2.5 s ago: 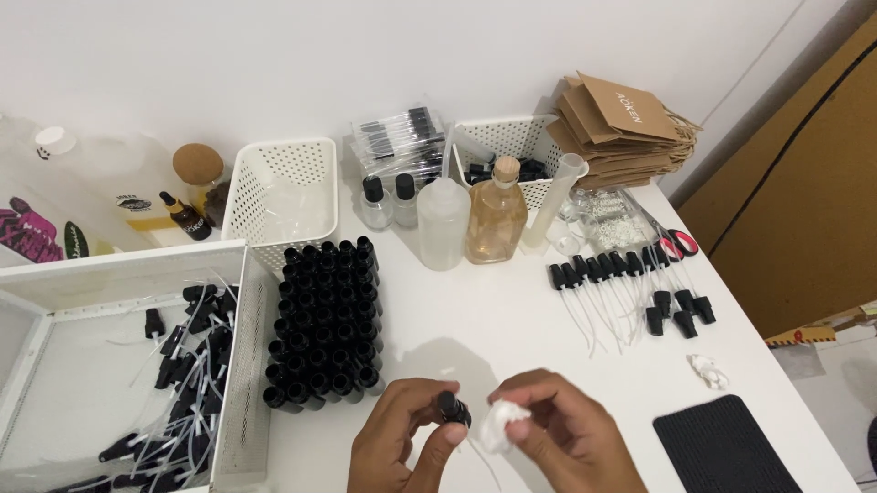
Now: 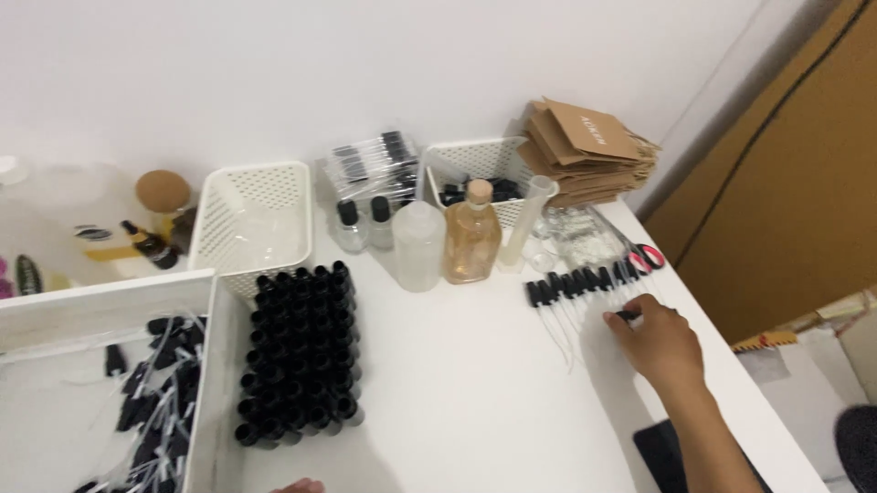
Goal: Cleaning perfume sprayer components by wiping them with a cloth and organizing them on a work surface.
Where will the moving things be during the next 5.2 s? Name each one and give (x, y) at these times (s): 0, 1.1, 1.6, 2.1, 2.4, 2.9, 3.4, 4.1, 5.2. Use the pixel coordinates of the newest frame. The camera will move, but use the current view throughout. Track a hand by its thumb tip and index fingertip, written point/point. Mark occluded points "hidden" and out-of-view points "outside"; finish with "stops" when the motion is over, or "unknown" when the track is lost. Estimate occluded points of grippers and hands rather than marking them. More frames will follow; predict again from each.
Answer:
black sprayer pump with dip tube: (628, 316) (593, 324) stops
black sprayer pump with dip tube: hidden (138, 386) (136, 440) (435, 488) (445, 486) (404, 475) (408, 479) (458, 488) (387, 461)
crumpled white tissue wad: hidden (627, 400) (590, 403) (453, 466) (473, 468) (575, 410) (495, 470) (496, 492) (597, 438)
right hand: (609, 316)/(627, 315) (598, 392)/(601, 386) (602, 423)/(580, 383) (463, 478)/(447, 443) (478, 472)/(482, 466) (576, 423)/(565, 398) (498, 463)/(490, 446) outside/(486, 474) (587, 445)/(570, 429)

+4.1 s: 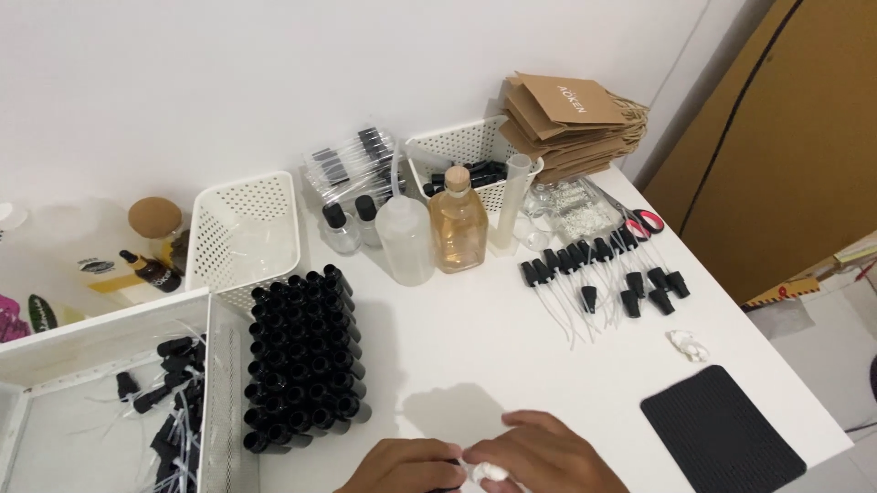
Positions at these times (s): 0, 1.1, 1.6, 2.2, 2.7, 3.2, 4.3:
black sprayer pump with dip tube: (449, 472) (357, 452) (368, 459) (416, 422) (441, 440) (495, 450) (651, 283)
crumpled white tissue wad: (488, 474) (590, 410) (558, 418) (511, 418) (463, 437) hidden hidden
left hand: (454, 487)/(459, 475) (397, 454)/(390, 435) (411, 457)/(405, 438) (442, 431)/(454, 421) (449, 456)/(480, 458) (501, 466)/(489, 437) (64, 458)/(69, 460)
right hand: (484, 478)/(477, 457) (581, 418)/(564, 404) (557, 422)/(540, 407) (501, 424)/(505, 408) (479, 420)/(467, 409) (507, 446)/(497, 428) (651, 284)/(669, 281)

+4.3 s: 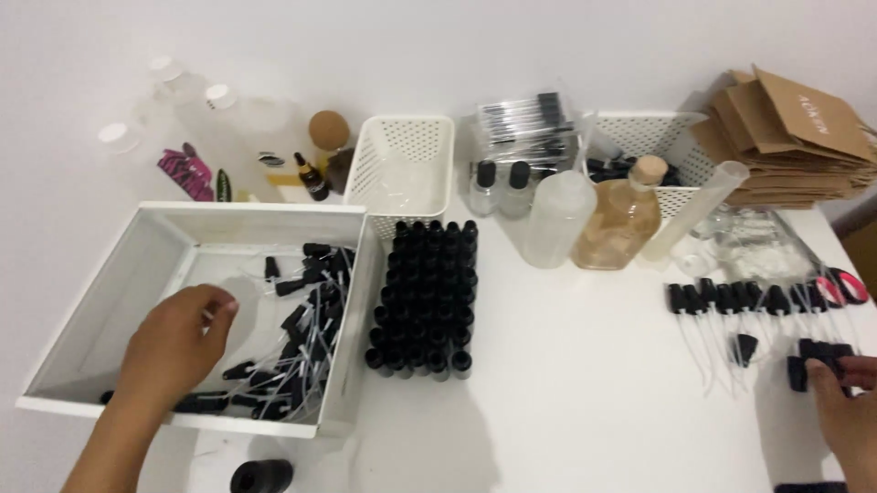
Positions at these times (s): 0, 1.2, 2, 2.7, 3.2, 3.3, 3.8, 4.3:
black sprayer pump with dip tube: hidden hidden (229, 244) (471, 338) (526, 367) (528, 380) (531, 387) (457, 346)
crumpled white tissue wad: hidden (708, 386) (692, 439) (590, 374) (589, 397) (594, 397) (586, 414) (652, 413)
left hand: (231, 309)/(231, 311) (240, 297)/(234, 299) (212, 255)/(226, 304) (523, 358)/(528, 359) (560, 403)/(555, 348) (546, 392)/(546, 343) (551, 396)/(548, 377) (474, 351)/(467, 334)
right hand: (815, 357)/(843, 362) (711, 401)/(698, 371) (681, 425)/(684, 423) (620, 403)/(594, 362) (573, 412)/(590, 383) (574, 414)/(588, 371) (571, 413)/(577, 402) (635, 418)/(643, 400)

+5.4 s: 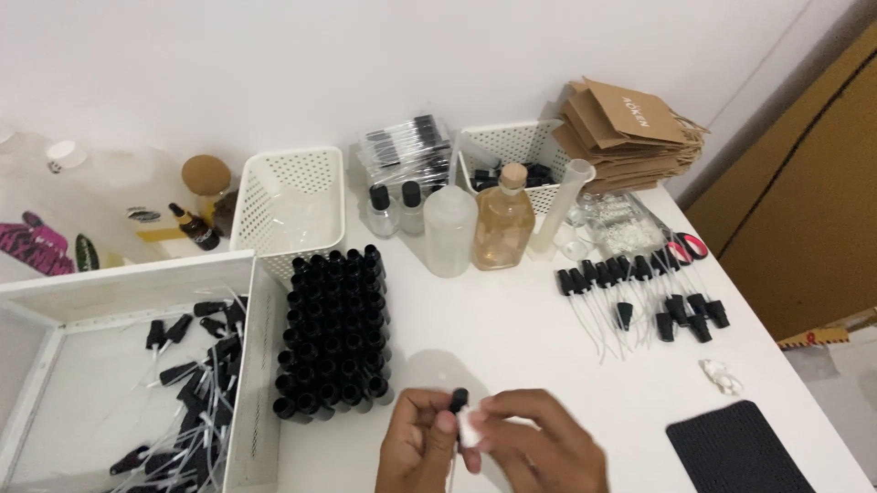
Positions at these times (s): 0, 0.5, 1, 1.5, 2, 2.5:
black sprayer pump with dip tube: (459, 403) (467, 425) (462, 416) (385, 403) (399, 400) (416, 394)
crumpled white tissue wad: (471, 427) (499, 382) (483, 428) (500, 383) (508, 388) (504, 434)
left hand: (447, 411)/(457, 392) (465, 432)/(456, 430) (464, 426)/(466, 433) (383, 406)/(386, 378) (392, 406)/(399, 380) (407, 399)/(411, 374)
right hand: (485, 426)/(476, 423) (509, 405)/(508, 401) (518, 423)/(496, 409) (510, 398)/(503, 380) (506, 396)/(498, 393) (500, 434)/(507, 452)

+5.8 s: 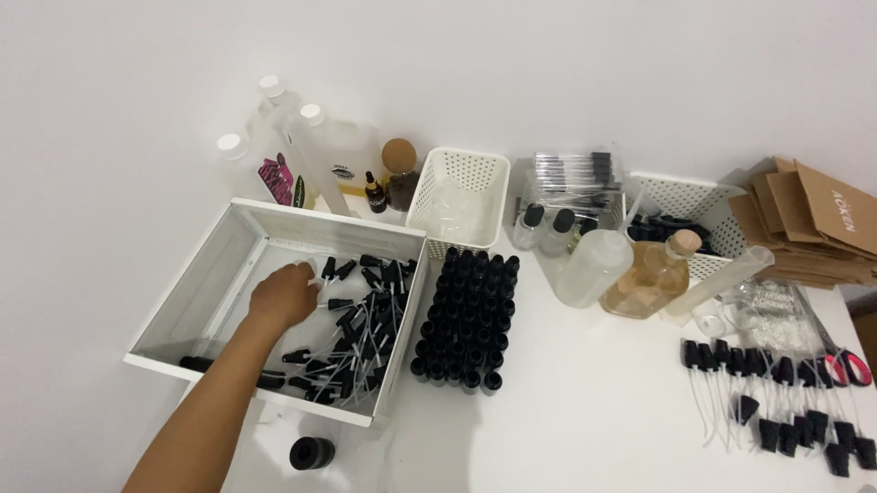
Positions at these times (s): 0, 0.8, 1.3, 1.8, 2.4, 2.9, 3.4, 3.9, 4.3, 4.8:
black sprayer pump with dip tube: (345, 270) (326, 251) (289, 450) (269, 445) (230, 420) (259, 433) (440, 466) (410, 441) (418, 419) (411, 398)
black cylindrical tool: (312, 452) (312, 452) (316, 446) (311, 445) (279, 423) (295, 424) stops
stack of white tissue sheets: (322, 459) (322, 459) (322, 459) (361, 485) outside outside outside outside outside outside
left hand: (318, 285)/(312, 283) (288, 285)/(308, 278) (337, 456)/(284, 453) (318, 448)/(273, 452) (285, 434)/(245, 438) (298, 432)/(257, 441) (430, 474)/(412, 445) (414, 474)/(406, 467) (400, 449)/(403, 439) (401, 447)/(411, 428)

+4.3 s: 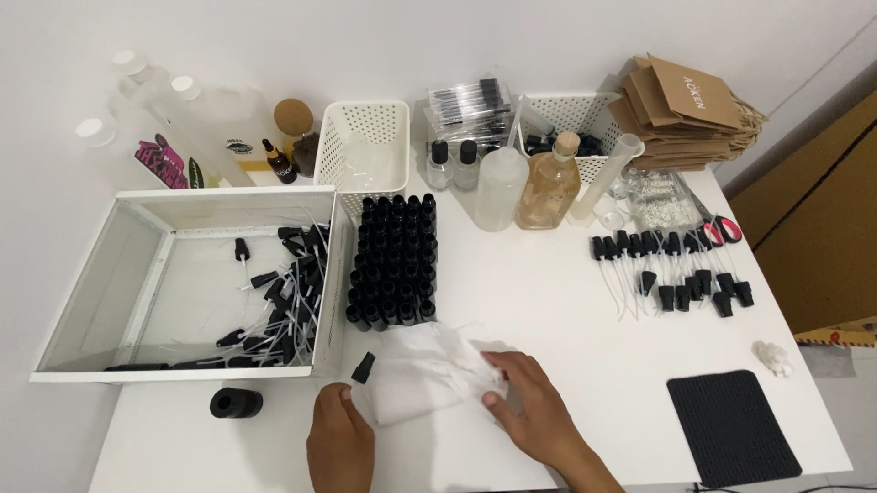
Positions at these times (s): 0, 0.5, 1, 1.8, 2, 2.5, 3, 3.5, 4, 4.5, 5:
black sprayer pump with dip tube: (363, 368) (351, 351) stops
stack of white tissue sheets: (429, 373) (448, 384) (484, 394) (504, 392) (507, 387) (519, 359) (520, 342) (525, 331) (525, 363) (529, 405) (438, 397)
single white tissue sheet: hidden hidden hidden hidden hidden hidden hidden hidden (513, 305) (514, 332) (524, 344)
left hand: (348, 398)/(351, 390) (349, 396)/(355, 376) (494, 439)/(471, 384) (472, 340)/(461, 316) (477, 336)/(484, 339) (478, 344)/(464, 327) (495, 362)/(479, 333) (512, 366)/(503, 312) (512, 401)/(511, 362) (490, 437)/(513, 371) (403, 434)/(403, 394)
right hand: (486, 397)/(486, 356) (529, 410)/(495, 406) (530, 392)/(516, 385) (520, 335)/(514, 330) (524, 330)/(518, 322) (555, 311)/(550, 309) (572, 311)/(570, 305) (556, 361)/(553, 359) (563, 311)/(566, 298) (564, 335)/(567, 319) (564, 330)/(576, 308)

